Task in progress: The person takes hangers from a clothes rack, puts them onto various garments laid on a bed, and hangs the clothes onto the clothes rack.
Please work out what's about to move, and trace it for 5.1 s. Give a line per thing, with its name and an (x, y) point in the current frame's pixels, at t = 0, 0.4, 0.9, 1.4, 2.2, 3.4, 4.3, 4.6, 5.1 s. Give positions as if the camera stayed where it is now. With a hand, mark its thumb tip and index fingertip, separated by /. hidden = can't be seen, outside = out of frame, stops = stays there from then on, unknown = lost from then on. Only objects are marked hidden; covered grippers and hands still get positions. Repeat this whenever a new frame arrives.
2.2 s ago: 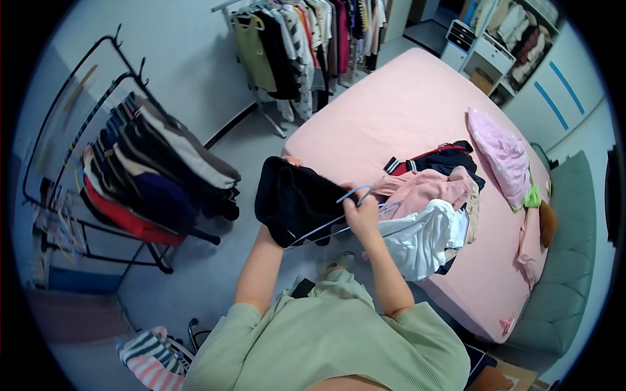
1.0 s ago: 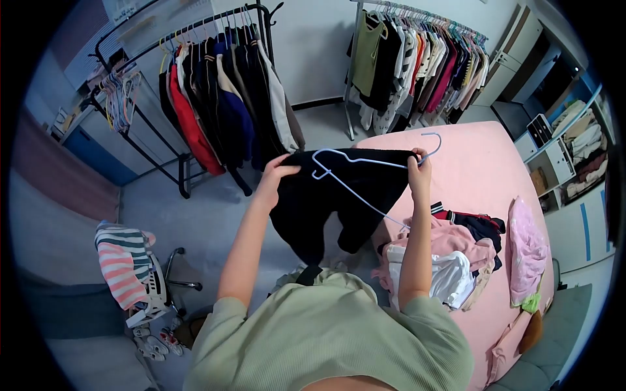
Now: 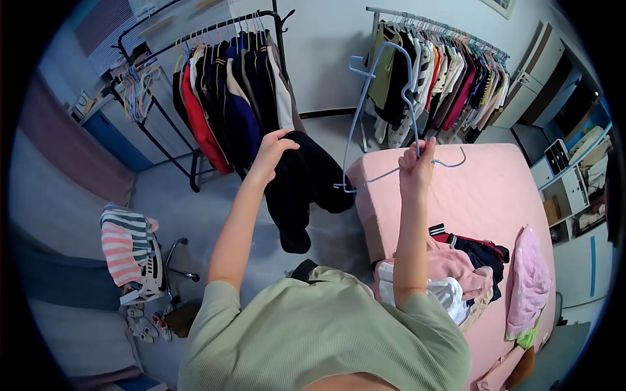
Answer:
black garment: (301, 184) (299, 187) (318, 199) (338, 199) (322, 212) (209, 179) (168, 138) (167, 124) (171, 97)
light blue hanger: (383, 137) (350, 169) (343, 159) (342, 164) (320, 171) (174, 158) (148, 110) (143, 100) (150, 73)
left hand: (295, 144)/(301, 137) (275, 150)/(288, 136) (267, 152)/(267, 146) (287, 161)/(285, 165) (273, 180)/(275, 173) (184, 187)/(187, 179) (153, 125)/(155, 121) (148, 112)/(150, 108) (148, 88)/(151, 83)
right hand: (434, 139)/(414, 146) (366, 148)/(359, 163) (358, 142)/(367, 159) (337, 150)/(333, 155) (325, 146)/(310, 154) (194, 195)/(201, 166) (156, 142)/(156, 134) (149, 126)/(148, 119) (145, 100)/(149, 93)

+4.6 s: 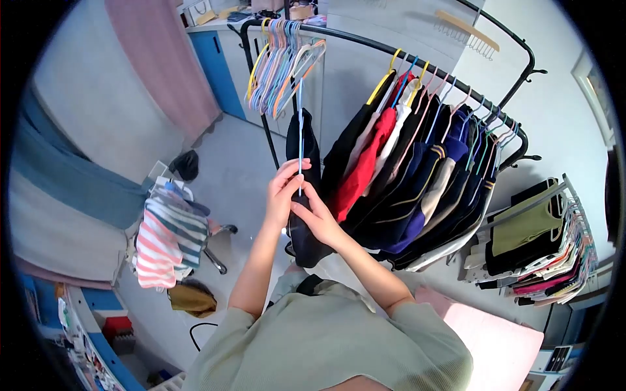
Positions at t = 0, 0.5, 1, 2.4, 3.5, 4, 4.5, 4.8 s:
black garment: (305, 161) (325, 105) (339, 125) (347, 123) stops
light blue hanger: (300, 137) (328, 71) (374, 66) (376, 88) stops
teal hanger: hidden hidden hidden (293, 60) (293, 60) (279, 92) (308, 126) (360, 161)
left hand: (300, 177)/(307, 168) (313, 99)/(322, 95) (356, 88)/(367, 85) (274, 90)/(275, 81) (278, 91)/(275, 82) (262, 82)/(263, 77) (296, 84)/(295, 70) (351, 126)/(354, 120)
right hand: (292, 209)/(293, 180) (298, 120)/(309, 104) (342, 102)/(355, 92) (282, 96)/(287, 78) (272, 72)/(278, 66) (264, 78)/(265, 75) (300, 121)/(297, 114) (386, 193)/(379, 180)

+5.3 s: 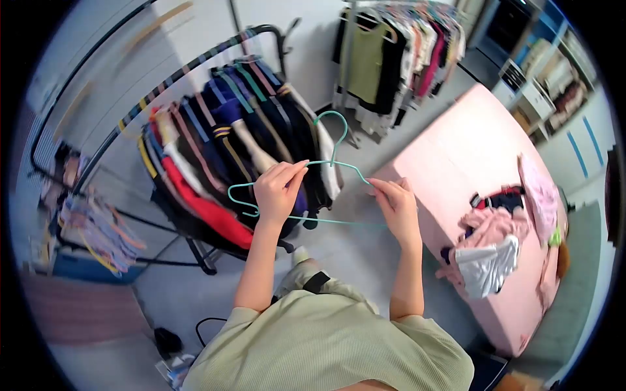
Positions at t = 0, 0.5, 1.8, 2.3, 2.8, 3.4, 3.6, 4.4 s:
teal hanger: (325, 186) (443, 203) (510, 286) (501, 274) (505, 258) (515, 282) (518, 283) (530, 280)
white polo shirt with black bow: (486, 266) (486, 266) (505, 262) (493, 263) (505, 262) (506, 268) (504, 266) (518, 256)
left hand: (303, 170)/(303, 162) (447, 181)/(448, 179) (515, 254)/(521, 246) (507, 251)/(512, 248) (518, 249)/(514, 252) (520, 271)/(523, 271) (525, 263)/(528, 260) (542, 236)/(542, 237)
right hand: (377, 192)/(372, 182) (466, 207)/(469, 199) (520, 277)/(518, 276) (510, 263)/(509, 265) (517, 254)/(518, 250) (525, 261)/(521, 263) (525, 266)/(523, 267) (533, 258)/(534, 254)

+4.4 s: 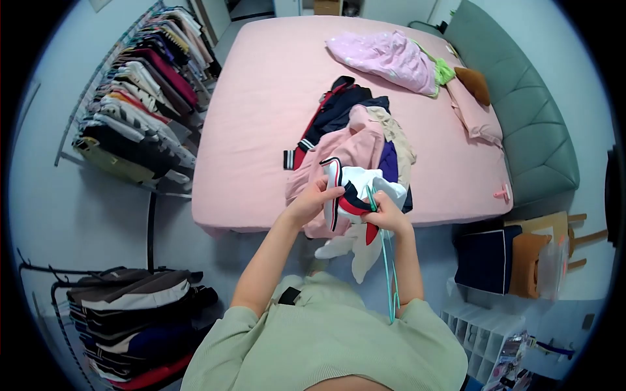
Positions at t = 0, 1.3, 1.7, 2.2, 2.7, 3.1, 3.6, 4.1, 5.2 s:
teal hanger: (385, 249) (264, 340) (284, 322) (287, 323) (284, 317) (275, 335) (274, 326) (207, 274) (183, 312)
white polo shirt with black bow: (357, 207) (194, 348) (185, 362) (189, 364) (184, 370) (181, 384) (177, 381) (171, 381) (181, 387)
left hand: (341, 188)/(347, 183) (217, 310)/(208, 293) (169, 317)/(184, 310) (201, 341)/(191, 320) (160, 325)/(155, 318) (155, 331)/(157, 327) (140, 332)/(141, 326) (147, 320)/(145, 314) (148, 327)/(146, 319)
right hand: (362, 219)/(362, 210) (211, 303)/(208, 303) (232, 281)/(233, 286) (234, 278)/(234, 289) (241, 286)/(241, 289) (225, 314)/(225, 307) (221, 302)/(226, 301) (240, 270)/(248, 287) (189, 286)/(213, 293)

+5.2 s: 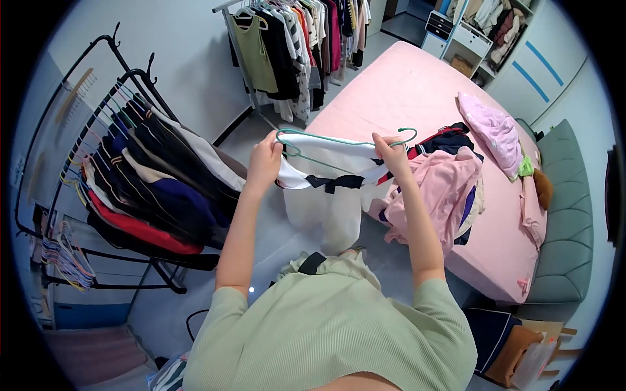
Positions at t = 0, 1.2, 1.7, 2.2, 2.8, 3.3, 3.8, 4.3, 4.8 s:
teal hanger: (342, 152) (362, 141) (351, 135) (316, 124) (296, 141) (230, 191) (163, 277) (115, 295) (81, 266)
white polo shirt with black bow: (328, 186) (341, 181) (340, 179) (325, 173) (309, 176) (266, 214) (215, 270) (161, 288) (119, 268)
left hand: (279, 142)/(282, 136) (288, 153)/(292, 139) (309, 150)/(315, 144) (268, 148)/(274, 137) (264, 178)/(263, 170) (204, 251)/(200, 239) (153, 320)/(146, 315) (149, 322)/(139, 315) (115, 291)/(98, 287)
right hand: (374, 135)/(381, 157) (374, 133)/(363, 133) (352, 131)/(347, 134) (357, 124)/(352, 114) (339, 122)/(326, 113) (264, 160)/(266, 162) (199, 270)/(195, 273) (144, 314)/(136, 308) (98, 285)/(93, 281)

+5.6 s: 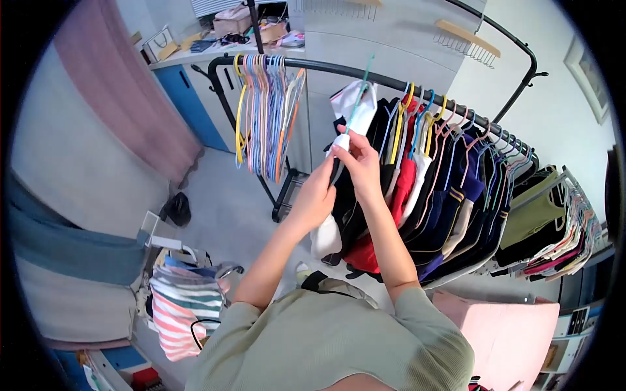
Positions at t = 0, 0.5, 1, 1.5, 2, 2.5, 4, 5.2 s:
teal hanger: (358, 98) (381, 108) (382, 114) (382, 114) (382, 114) (382, 114) hidden hidden
white polo shirt with black bow: (347, 142) (366, 139) (365, 148) (365, 148) (365, 148) (365, 148) (365, 148) hidden
pale pink hanger: hidden hidden hidden hidden (284, 97) (283, 108) (452, 380) outside
left hand: (331, 186)/(330, 151) (361, 190)/(368, 163) (297, 159)/(288, 132) (292, 152)/(290, 127) (279, 150)/(273, 131) (276, 148)/(275, 129) (453, 347)/(466, 349) outside
right hand: (335, 149)/(340, 128) (353, 157)/(363, 132) (311, 146)/(311, 125) (296, 134)/(294, 118) (275, 134)/(285, 115) (281, 126)/(286, 113) outside/(458, 387) outside

